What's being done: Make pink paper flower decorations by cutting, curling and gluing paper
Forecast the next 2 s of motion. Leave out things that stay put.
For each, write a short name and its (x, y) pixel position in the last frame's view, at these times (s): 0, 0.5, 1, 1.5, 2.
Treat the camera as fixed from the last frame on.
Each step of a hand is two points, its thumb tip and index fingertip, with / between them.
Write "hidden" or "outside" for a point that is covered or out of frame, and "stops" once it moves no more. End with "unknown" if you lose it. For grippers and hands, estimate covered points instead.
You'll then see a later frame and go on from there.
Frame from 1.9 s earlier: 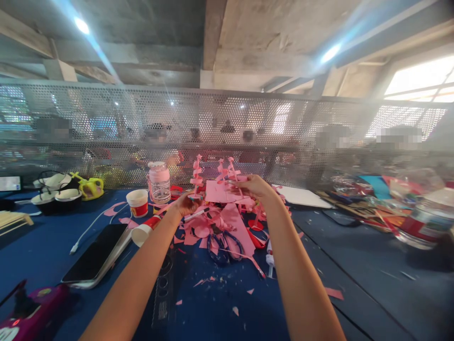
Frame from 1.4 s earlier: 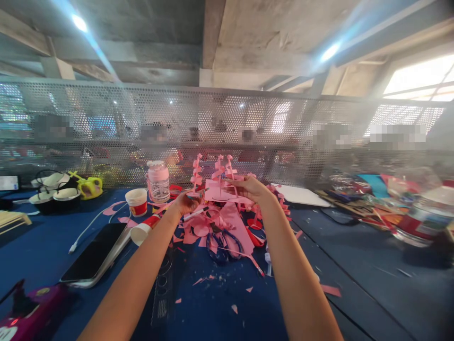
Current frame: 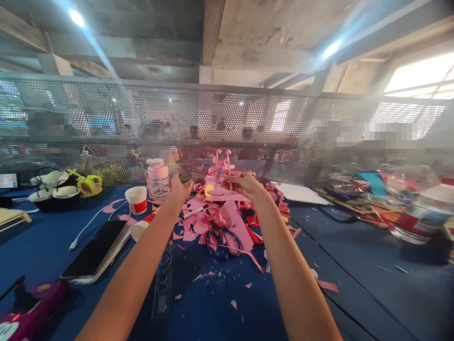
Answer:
pink paper spiral tree decoration: (216, 169) (215, 166) (210, 167) (204, 169) (206, 178)
pink paper spiral tree decoration: (228, 167) (228, 165) (227, 165) (225, 170) (226, 176)
left hand: (184, 169)/(188, 170) (218, 181)/(215, 176) (213, 186)/(210, 179) (209, 188)/(208, 180) (209, 196)/(207, 190)
right hand: (224, 178)/(222, 174) (222, 176)/(221, 172) (219, 176)/(219, 170) (217, 180)/(218, 176) (218, 187)/(219, 182)

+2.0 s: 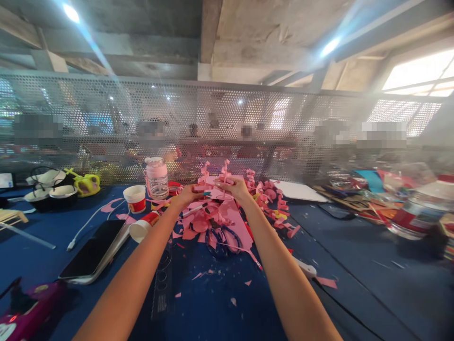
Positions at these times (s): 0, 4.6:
pink paper spiral tree decoration: (205, 176) (195, 185)
pink paper spiral tree decoration: (226, 174) (249, 182)
left hand: (209, 194)/(207, 189) (194, 195)/(193, 193)
right hand: (217, 185)/(219, 181) (273, 188)/(277, 187)

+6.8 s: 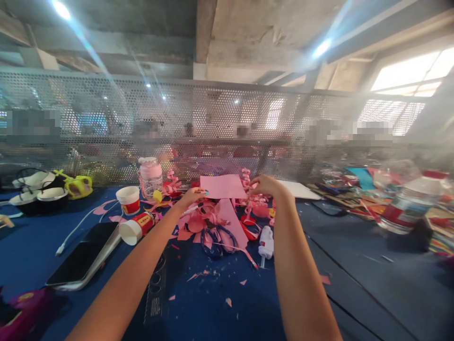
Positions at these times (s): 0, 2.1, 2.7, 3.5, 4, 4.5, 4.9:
rectangular pink paper sheet: (223, 187) hidden (207, 179) hidden hidden hidden hidden
right hand: (250, 193)/(248, 188) (244, 185)/(248, 176) (236, 181)/(238, 179) (224, 187)/(225, 186) (212, 183)/(213, 181) (236, 176)/(233, 178) (243, 179)/(240, 179)

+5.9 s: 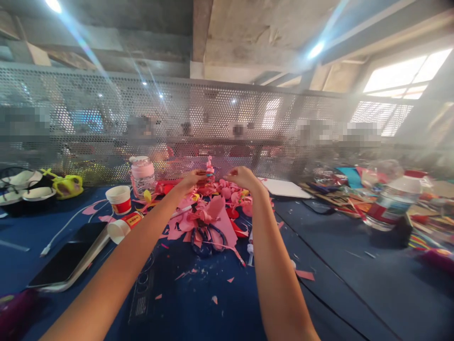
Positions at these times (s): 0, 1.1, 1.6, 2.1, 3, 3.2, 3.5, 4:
pink paper spiral tree decoration: (209, 170) (193, 183) (194, 183) hidden hidden hidden hidden hidden
left hand: (210, 176)/(211, 174) (195, 204)/(194, 196) (190, 202)/(190, 193) (179, 200)/(178, 199) (168, 215)/(171, 211) (176, 220)/(179, 214) (167, 221)/(169, 217) (137, 226)/(148, 208)
right hand: (225, 178)/(229, 182) (189, 179)/(195, 178) unknown

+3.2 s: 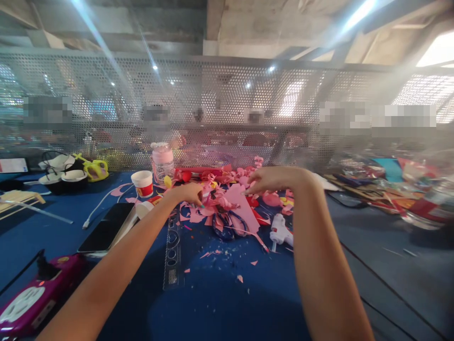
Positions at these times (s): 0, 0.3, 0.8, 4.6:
irregular pink paper offcut: (240, 206) (240, 206) (240, 206) (239, 181)
left hand: (199, 206)/(200, 201) (190, 207)/(190, 203) (163, 209)/(170, 194) (199, 183)/(197, 177)
right hand: (245, 194)/(249, 192) (242, 197)/(247, 195) (245, 193)/(250, 194) (246, 166)/(250, 166)

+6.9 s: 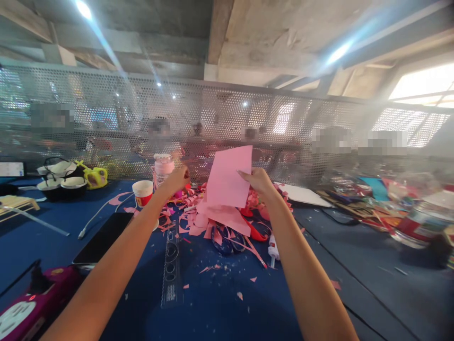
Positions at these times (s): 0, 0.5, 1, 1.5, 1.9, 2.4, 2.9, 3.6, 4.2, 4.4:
rectangular pink paper sheet: (229, 176) (224, 199) (232, 222) (218, 227) (221, 237) (220, 241) (219, 253) stops
left hand: (189, 180)/(190, 178) (199, 202)/(212, 170) (211, 223)/(209, 209) (195, 225)/(191, 227) (206, 237)/(197, 242) (198, 221)/(198, 209) (208, 232)/(206, 224) (206, 225)/(203, 220) (204, 222)/(200, 218) (204, 222)/(200, 219)
right hand: (237, 171)/(237, 175) (236, 197)/(234, 197) (239, 236)/(230, 232) (240, 237)/(233, 225) (232, 240)/(231, 232) (230, 239)/(232, 239) (234, 235)/(234, 238) (239, 232)/(240, 237) (240, 234)/(243, 240) (239, 234)/(244, 240)

